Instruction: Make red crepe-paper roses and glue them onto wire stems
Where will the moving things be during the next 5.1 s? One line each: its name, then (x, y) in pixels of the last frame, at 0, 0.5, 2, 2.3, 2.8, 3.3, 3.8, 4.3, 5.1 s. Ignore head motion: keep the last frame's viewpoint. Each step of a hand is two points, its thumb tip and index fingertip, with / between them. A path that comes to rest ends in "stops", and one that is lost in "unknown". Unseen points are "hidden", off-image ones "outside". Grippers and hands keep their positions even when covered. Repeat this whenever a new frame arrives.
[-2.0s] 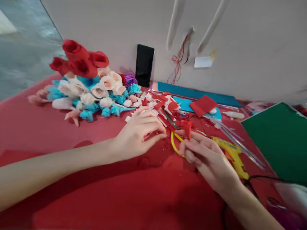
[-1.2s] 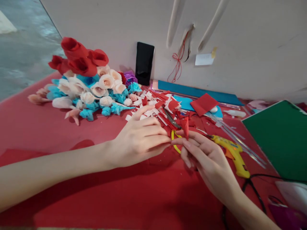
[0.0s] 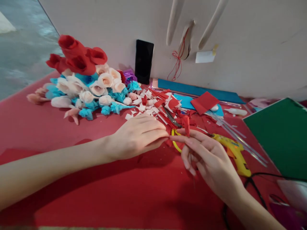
red crepe-paper rose on wire stem: (187, 126) (183, 127) hidden hidden hidden hidden hidden (175, 142) (175, 158)
red crepe-paper petal: hidden hidden hidden hidden hidden (149, 160) (148, 158) (162, 133) (170, 140)
right hand: (187, 138)/(179, 140) (182, 140)/(177, 139) (160, 196)/(146, 192) (159, 198)/(146, 190) (159, 198)/(148, 192) (158, 198)/(148, 192) (160, 195)/(148, 193) (181, 149)/(172, 150) (179, 157)/(170, 159)

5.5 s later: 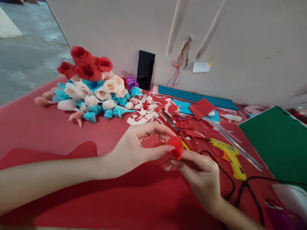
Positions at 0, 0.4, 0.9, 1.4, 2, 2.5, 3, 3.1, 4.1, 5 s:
red crepe-paper rose on wire stem: (176, 154) (177, 152) (176, 149) (174, 148) (177, 153) (180, 158) (178, 162) (176, 163) (177, 168) (176, 172)
red crepe-paper petal: (175, 143) (175, 147) (175, 145) (174, 145) (172, 151) (176, 156) (175, 163) (173, 164) hidden hidden
left hand: (170, 147)/(174, 141) (173, 150)/(170, 149) (176, 156)/(178, 142) (173, 153)/(175, 143) (171, 159)/(182, 142) (174, 166)/(184, 144) (166, 159)/(185, 143) (168, 163)/(185, 149) (174, 171)/(181, 178) (175, 175)/(180, 173)
right hand: (173, 160)/(171, 161) (171, 160)/(168, 160) (170, 160)/(170, 156) (173, 160)/(170, 157) (179, 163)/(177, 164) (181, 174)/(185, 174) (181, 178)/(187, 179) (180, 180)/(187, 180) (178, 182)/(178, 177) (178, 177)/(182, 184)

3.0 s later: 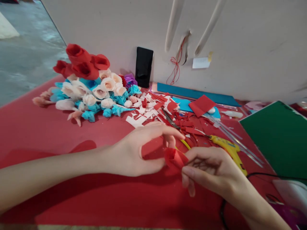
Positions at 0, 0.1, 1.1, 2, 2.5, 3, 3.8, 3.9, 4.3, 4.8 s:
red crepe-paper rose on wire stem: (177, 159) (175, 160) (176, 166) (174, 169) (171, 161) (173, 163) (172, 168) (172, 169) (171, 172) (176, 169)
left hand: (165, 156)/(184, 140) (166, 161)/(184, 147) (172, 168)/(180, 175) (174, 173)/(178, 170) (171, 170)/(175, 176) (175, 168)/(188, 141) (174, 172)/(180, 167) (174, 172)/(179, 168) (173, 174)/(177, 172) (169, 172)/(175, 175)
right hand: (180, 175)/(186, 176) (178, 178)/(185, 177) (177, 179)/(177, 174) (177, 174)/(181, 181) (176, 177)/(179, 178) (179, 171)/(180, 173) (177, 177)/(178, 177) (177, 178)/(178, 178) (176, 178)/(180, 184) (178, 177)/(177, 182)

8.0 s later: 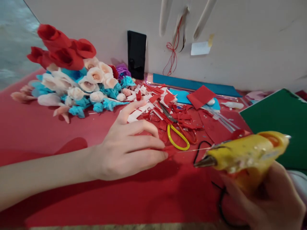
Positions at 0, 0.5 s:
yellow hot glue gun: (247, 157) (241, 162)
right hand: (221, 168)/(243, 165) (216, 171)/(241, 191)

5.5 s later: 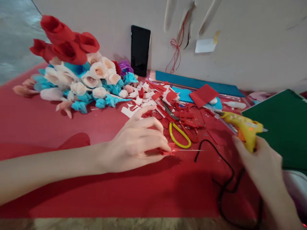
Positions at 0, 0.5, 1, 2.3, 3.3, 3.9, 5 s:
red crepe-paper rose on wire stem: (168, 150) (173, 154) (179, 163) (179, 165) (179, 155) (181, 151) (181, 159)
yellow hot glue gun: (244, 127) (230, 135) stops
left hand: (167, 148)/(167, 150) (166, 151)/(170, 154) (169, 163)/(173, 164) (167, 164)/(173, 172) (177, 164)/(179, 164) (175, 162)/(180, 161) (178, 170)/(173, 166)
right hand: (233, 139)/(249, 146) (231, 139)/(239, 136) unknown

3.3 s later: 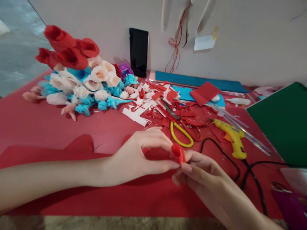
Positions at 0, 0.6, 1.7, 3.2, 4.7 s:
red crepe-paper rose on wire stem: (178, 153) (181, 150) (181, 157) (181, 154) (176, 139)
left hand: (177, 162)/(179, 162) (175, 161)/(180, 159) (178, 168)/(174, 165) (178, 160)/(173, 159) (175, 150)/(170, 148)
right hand: (181, 164)/(182, 166) (178, 162)/(179, 166) (188, 166)/(186, 167) (193, 160)/(196, 159) (196, 140)/(190, 136)

